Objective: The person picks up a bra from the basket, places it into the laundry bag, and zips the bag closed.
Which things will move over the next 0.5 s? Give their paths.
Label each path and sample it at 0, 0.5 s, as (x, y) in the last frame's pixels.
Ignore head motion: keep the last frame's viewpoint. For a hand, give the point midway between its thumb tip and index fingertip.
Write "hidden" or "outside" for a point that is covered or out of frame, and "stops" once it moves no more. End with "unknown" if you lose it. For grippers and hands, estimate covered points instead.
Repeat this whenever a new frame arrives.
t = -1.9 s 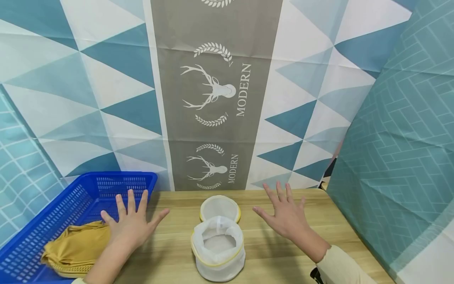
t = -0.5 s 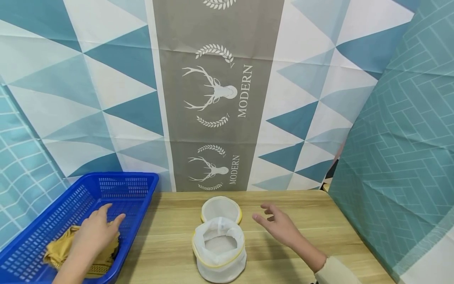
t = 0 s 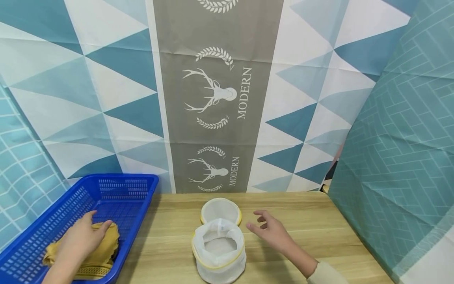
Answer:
left hand: (96, 218) (84, 226)

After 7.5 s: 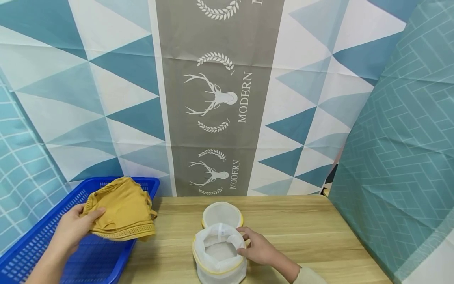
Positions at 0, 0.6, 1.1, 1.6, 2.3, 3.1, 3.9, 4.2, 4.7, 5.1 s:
mustard yellow bra: (121, 209) (133, 209) (144, 208) (157, 207) (177, 210) (198, 217) (214, 227) (214, 227) (214, 229) (214, 234)
white mesh laundry bag with yellow trim: (220, 253) (220, 253) (221, 253) (220, 253) (220, 253) (220, 255) (222, 262) stops
left hand: (90, 207) (105, 208) (116, 206) (130, 205) (151, 206) (174, 212) (189, 219) (189, 219) (191, 219) (195, 220)

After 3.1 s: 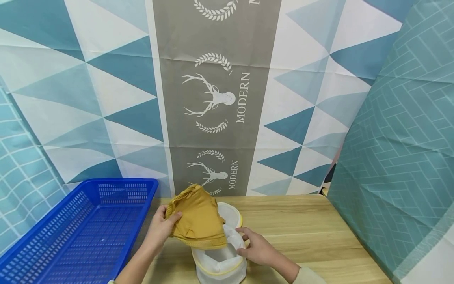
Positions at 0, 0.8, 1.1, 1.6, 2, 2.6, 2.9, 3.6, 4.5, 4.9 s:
mustard yellow bra: (196, 218) (212, 227) (212, 228) (213, 230) (213, 235) (214, 238) (215, 239) stops
white mesh laundry bag with yellow trim: (219, 256) (221, 262) (221, 262) (221, 262) (222, 264) stops
left hand: (172, 213) (188, 220) (187, 219) (190, 220) (194, 221) (198, 223) (201, 222) (203, 222) (206, 224) (206, 225)

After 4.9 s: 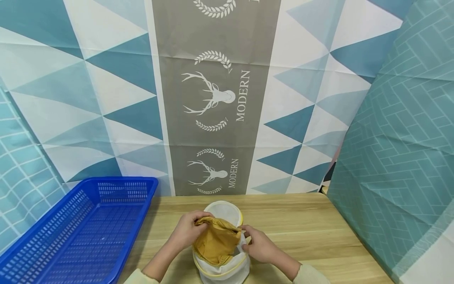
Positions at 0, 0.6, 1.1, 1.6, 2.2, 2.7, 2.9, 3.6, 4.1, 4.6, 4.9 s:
left hand: (206, 224) (210, 227) (213, 228) (214, 228) (214, 230) (216, 232) (218, 231) (199, 222) (191, 234) (195, 233) (197, 233)

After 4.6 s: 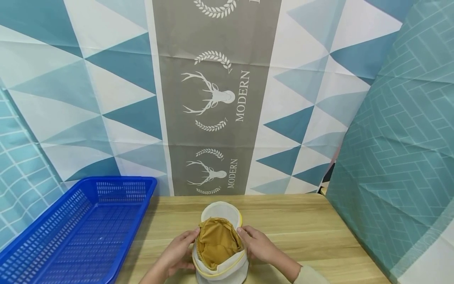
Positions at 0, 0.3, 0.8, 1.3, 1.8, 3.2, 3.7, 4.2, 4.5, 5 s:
left hand: (194, 234) (196, 233) (202, 234) (204, 232) (206, 234) (206, 233) (205, 226) (209, 235) (208, 238) (207, 239)
right hand: (233, 232) (230, 234) (230, 240) (232, 245) (232, 230) (230, 229) (230, 234) (232, 227) (230, 231) (227, 236)

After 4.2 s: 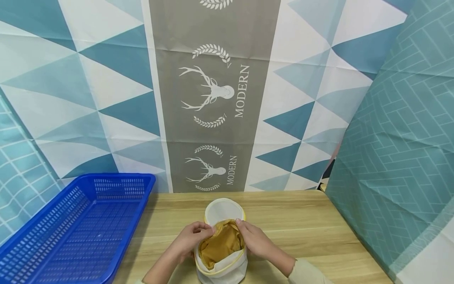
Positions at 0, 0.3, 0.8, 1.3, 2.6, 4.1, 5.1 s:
left hand: (208, 232) (207, 235) (206, 236) (211, 236) (210, 238) (209, 239) (211, 242)
right hand: (231, 224) (229, 229) (226, 233) (227, 237) (227, 241) (228, 246) (231, 246)

